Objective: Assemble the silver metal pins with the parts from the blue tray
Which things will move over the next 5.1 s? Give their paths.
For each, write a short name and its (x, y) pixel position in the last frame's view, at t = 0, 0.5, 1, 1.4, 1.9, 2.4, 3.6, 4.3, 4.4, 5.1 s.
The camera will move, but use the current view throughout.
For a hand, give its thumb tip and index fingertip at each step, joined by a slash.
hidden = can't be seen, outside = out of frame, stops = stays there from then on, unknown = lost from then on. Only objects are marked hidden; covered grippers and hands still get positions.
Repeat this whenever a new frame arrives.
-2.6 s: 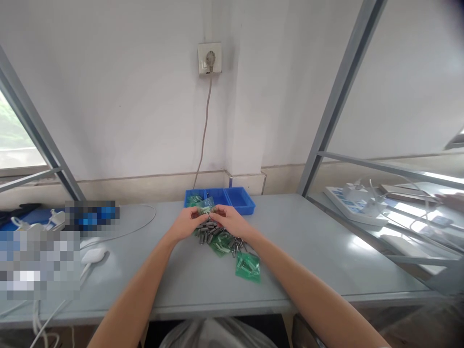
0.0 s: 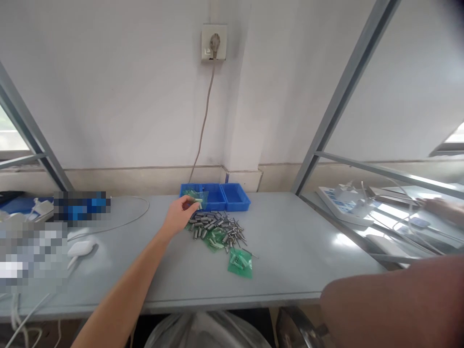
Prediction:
left hand: (199, 204)/(196, 206) (201, 205)/(198, 206) (199, 203)/(196, 204) (196, 204)/(201, 199) (184, 197)/(189, 190) (196, 206)/(196, 201) (203, 207)/(205, 215) (205, 207)/(202, 215) (205, 207)/(201, 216) (200, 202)/(202, 211)

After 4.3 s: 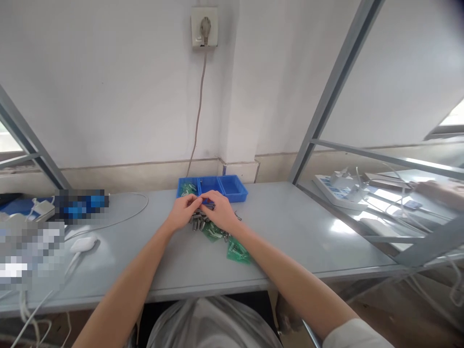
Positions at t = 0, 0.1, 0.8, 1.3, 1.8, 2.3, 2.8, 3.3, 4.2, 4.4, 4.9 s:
thick silver metal pin: (202, 199) (202, 198) (200, 195) (207, 189) hidden hidden hidden hidden hidden hidden (203, 182)
left hand: (202, 199)/(200, 207) (202, 199)/(199, 207) (198, 194)/(200, 203) (194, 196)/(196, 200) (195, 197)/(196, 203) (196, 198)/(197, 204) (198, 199)/(198, 204) (198, 199)/(199, 204) (195, 198)/(196, 203) (191, 198)/(192, 201) (198, 207)/(199, 209)
right hand: (201, 203)/(198, 201) (202, 203)/(198, 200) (204, 198)/(199, 192) (207, 191)/(204, 188) (208, 184)/(207, 184) (209, 183)/(207, 182) (208, 183)/(209, 182) (208, 182)/(207, 182) (205, 178)/(206, 178) (201, 184)/(202, 187) (227, 211)/(222, 211)

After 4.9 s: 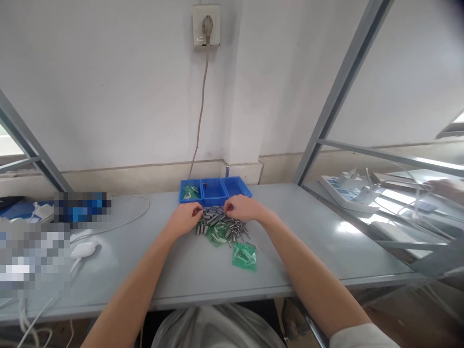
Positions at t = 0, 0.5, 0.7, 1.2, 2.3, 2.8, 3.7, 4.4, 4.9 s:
thin silver metal pin: hidden hidden (231, 214) (225, 201) (205, 205) (223, 190) (238, 182) hidden hidden
thin silver metal pin: hidden hidden hidden hidden hidden hidden hidden (236, 210) (219, 197)
left hand: (202, 211)/(203, 213) (202, 209)/(203, 212) (202, 209)/(202, 211) (207, 208)/(207, 211) (204, 206)/(201, 215) (202, 200)/(202, 210) (202, 200)/(201, 210) (204, 205)/(203, 211) (208, 206)/(206, 212)
right hand: (231, 214)/(226, 215) (239, 218)/(230, 220) (237, 219)/(232, 220) (228, 204)/(227, 207) (208, 210)/(207, 210) (225, 185)/(223, 180) (237, 183)/(240, 189) (241, 218)/(238, 215) (222, 199)/(220, 197)

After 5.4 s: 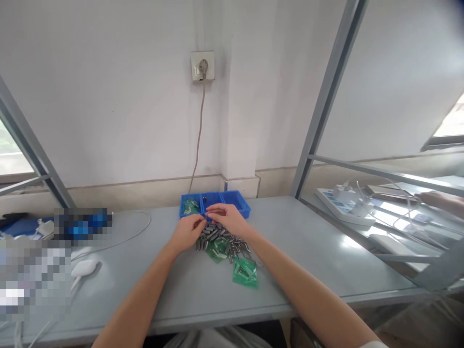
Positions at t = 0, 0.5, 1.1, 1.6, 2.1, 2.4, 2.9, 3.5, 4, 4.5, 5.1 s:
thin silver metal pin: (207, 217) (207, 217) (235, 205) hidden hidden hidden hidden hidden hidden hidden hidden
thick silver metal pin: hidden hidden hidden hidden hidden hidden (217, 231) (208, 216) (205, 217) stops
right hand: (208, 215)/(207, 212) (210, 215)/(210, 217) (232, 194)/(244, 204) (231, 212)/(230, 215) (226, 234)/(220, 233) (224, 236)/(220, 233) (222, 235)/(218, 233) (210, 216)/(205, 215) (207, 222)/(203, 214) stops

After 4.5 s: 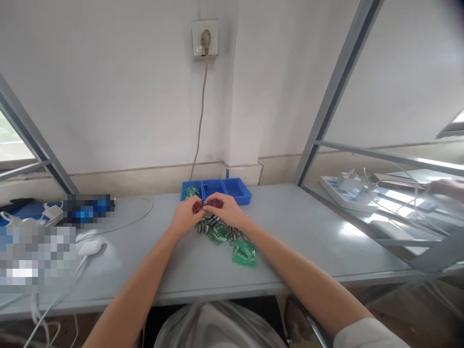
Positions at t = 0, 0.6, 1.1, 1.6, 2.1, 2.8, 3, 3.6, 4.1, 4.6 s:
thick silver metal pin: (204, 204) (203, 204) (204, 202) (203, 204) (207, 198) hidden hidden hidden hidden (207, 187)
left hand: (204, 210)/(201, 211) (204, 209)/(198, 213) (203, 207)/(204, 206) (203, 209)/(200, 211) (207, 208)/(198, 211) (205, 205)/(202, 212) (206, 205)/(202, 213) (207, 208)/(205, 214) (206, 212)/(205, 215) (206, 218)/(207, 219)
right hand: (204, 209)/(205, 206) (205, 206)/(203, 203) (206, 205)/(203, 201) (204, 206)/(201, 203) (208, 202)/(206, 199) (214, 188)/(212, 187) (213, 186)/(211, 186) (213, 185)/(211, 186) (212, 182)/(211, 182) (228, 216)/(221, 217)

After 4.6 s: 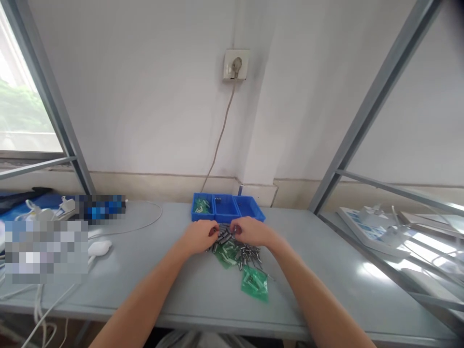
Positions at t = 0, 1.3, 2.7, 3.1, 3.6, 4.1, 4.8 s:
thin silver metal pin: hidden (222, 226) (216, 216) (216, 214) (239, 198) (255, 198) hidden
left hand: (216, 232)/(218, 234) (218, 224)/(218, 225) (215, 217)/(212, 228) (215, 220)/(215, 224) (218, 217)/(214, 228) (217, 219)/(213, 226) (217, 223)/(216, 227)
right hand: (239, 234)/(232, 234) (228, 235)/(226, 233) (219, 218)/(216, 219) (219, 214)/(215, 211) (244, 195)/(245, 202) (253, 199)/(254, 205) (232, 241)/(226, 236)

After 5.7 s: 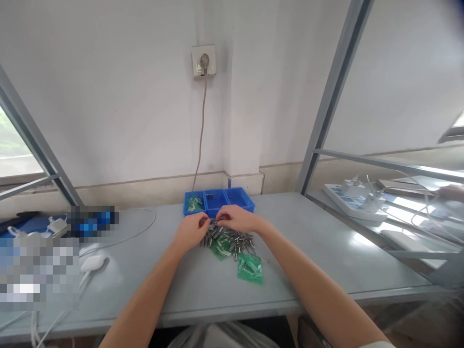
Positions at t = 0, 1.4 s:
right hand: (218, 223)/(217, 224) (217, 230)/(211, 231)

